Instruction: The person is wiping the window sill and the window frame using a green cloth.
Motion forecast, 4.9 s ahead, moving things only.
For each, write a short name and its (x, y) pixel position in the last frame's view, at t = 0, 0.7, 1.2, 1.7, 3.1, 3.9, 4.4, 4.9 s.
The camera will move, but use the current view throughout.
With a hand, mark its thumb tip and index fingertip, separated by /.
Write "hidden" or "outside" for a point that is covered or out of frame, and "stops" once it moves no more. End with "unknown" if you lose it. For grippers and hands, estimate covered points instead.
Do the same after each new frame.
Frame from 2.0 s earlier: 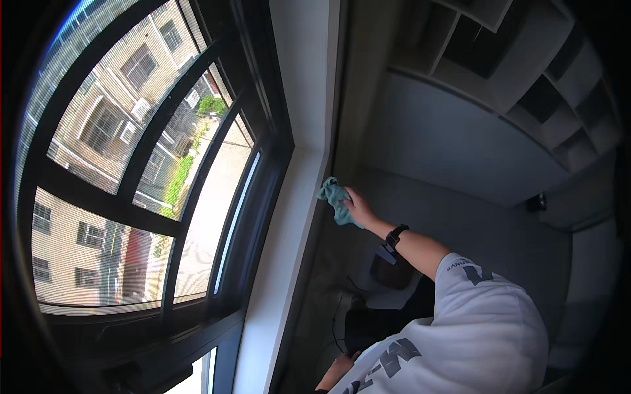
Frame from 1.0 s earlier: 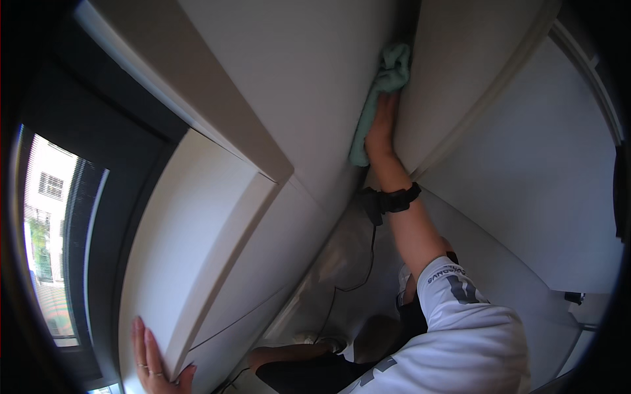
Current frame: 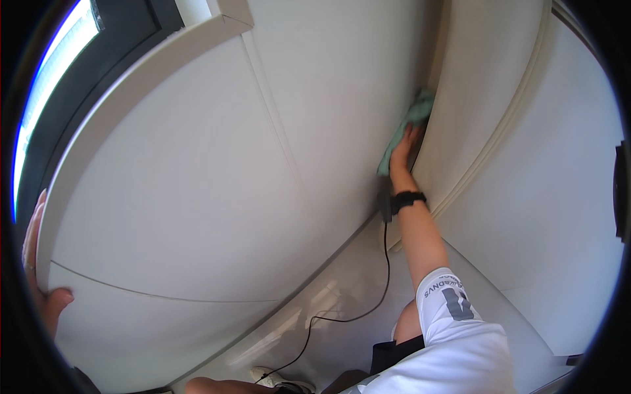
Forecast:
green cloth: (408, 124) (343, 62) (409, 116) (388, 89) outside (389, 9) (387, 181) (395, 56)
right hand: (410, 120)/(418, 116) (332, 83)/(349, 52) (411, 113)/(418, 109) (388, 74)/(406, 76) outside (368, 3)/outside (392, 167)/(397, 174) (376, 56)/(406, 51)

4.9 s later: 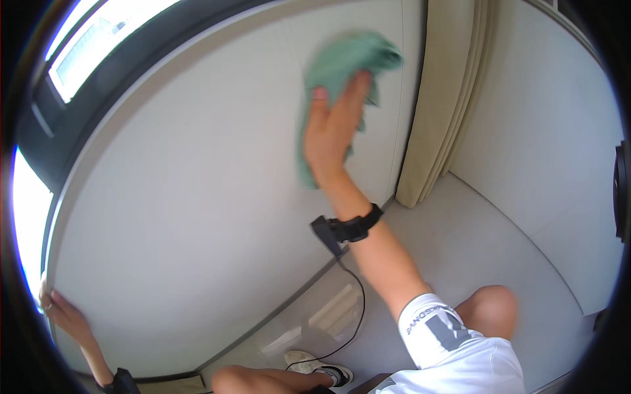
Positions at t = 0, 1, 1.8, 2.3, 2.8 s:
green cloth: (340, 84) (223, 222) (192, 246) (167, 285) (137, 345)
left hand: (51, 289)/(43, 278) (233, 203)/(197, 195) (186, 229)/(163, 214) (155, 268)/(141, 268) (120, 345)/(115, 344)
right hand: (312, 92)/(357, 71) (276, 133)/(277, 129) (270, 135)/(271, 130) unknown

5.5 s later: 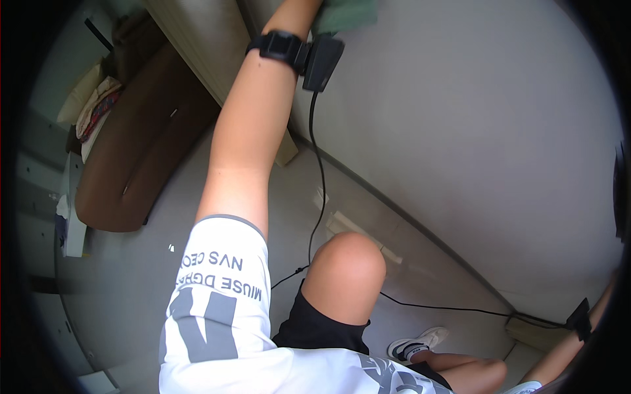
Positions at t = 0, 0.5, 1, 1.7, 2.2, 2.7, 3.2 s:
green cloth: (345, 14) (324, 162) (328, 31) hidden hidden hidden (595, 164)
left hand: outside (323, 152)/(318, 148) (348, 33)/(319, 21) unknown

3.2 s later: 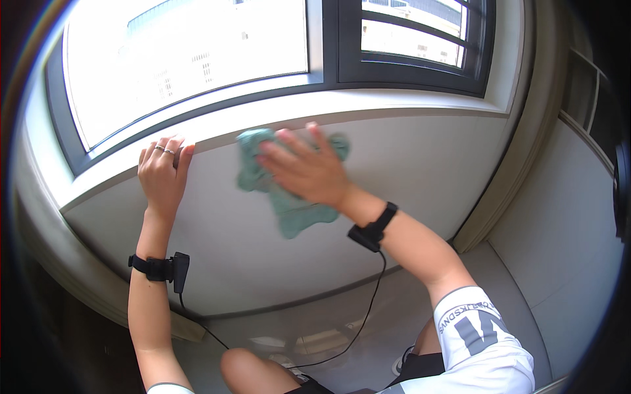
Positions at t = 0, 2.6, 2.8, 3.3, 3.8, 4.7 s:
green cloth: (291, 180) (446, 223) (451, 211) (425, 179) (462, 167) (430, 183)
left hand: (191, 144)/(179, 140) (246, 110)/(233, 102) (288, 127)/(276, 116) (368, 175)/(362, 165) (352, 178)/(347, 170) (308, 186)/(303, 175)
right hand: (283, 173)/(267, 155) (455, 212)/(452, 213) (461, 200)/(460, 201) (424, 165)/(427, 157) (468, 152)/(466, 151) (441, 167)/(441, 163)

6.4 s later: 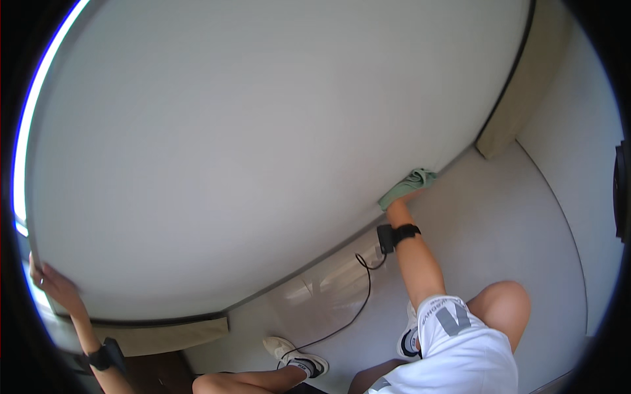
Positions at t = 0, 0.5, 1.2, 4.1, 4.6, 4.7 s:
green cloth: (407, 187) (64, 261) (76, 264) (90, 280) (183, 296) (207, 301)

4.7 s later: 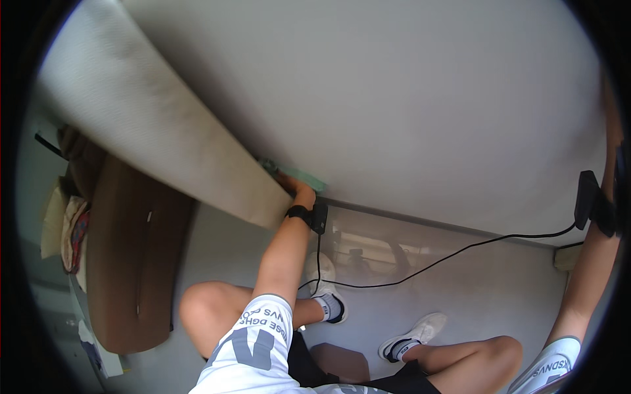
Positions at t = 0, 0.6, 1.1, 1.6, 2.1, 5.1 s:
green cloth: (294, 175) (307, 140) outside hidden (588, 68) (486, 74)
left hand: (274, 171)/(274, 170) (285, 132)/(279, 119) outside outside outside unknown

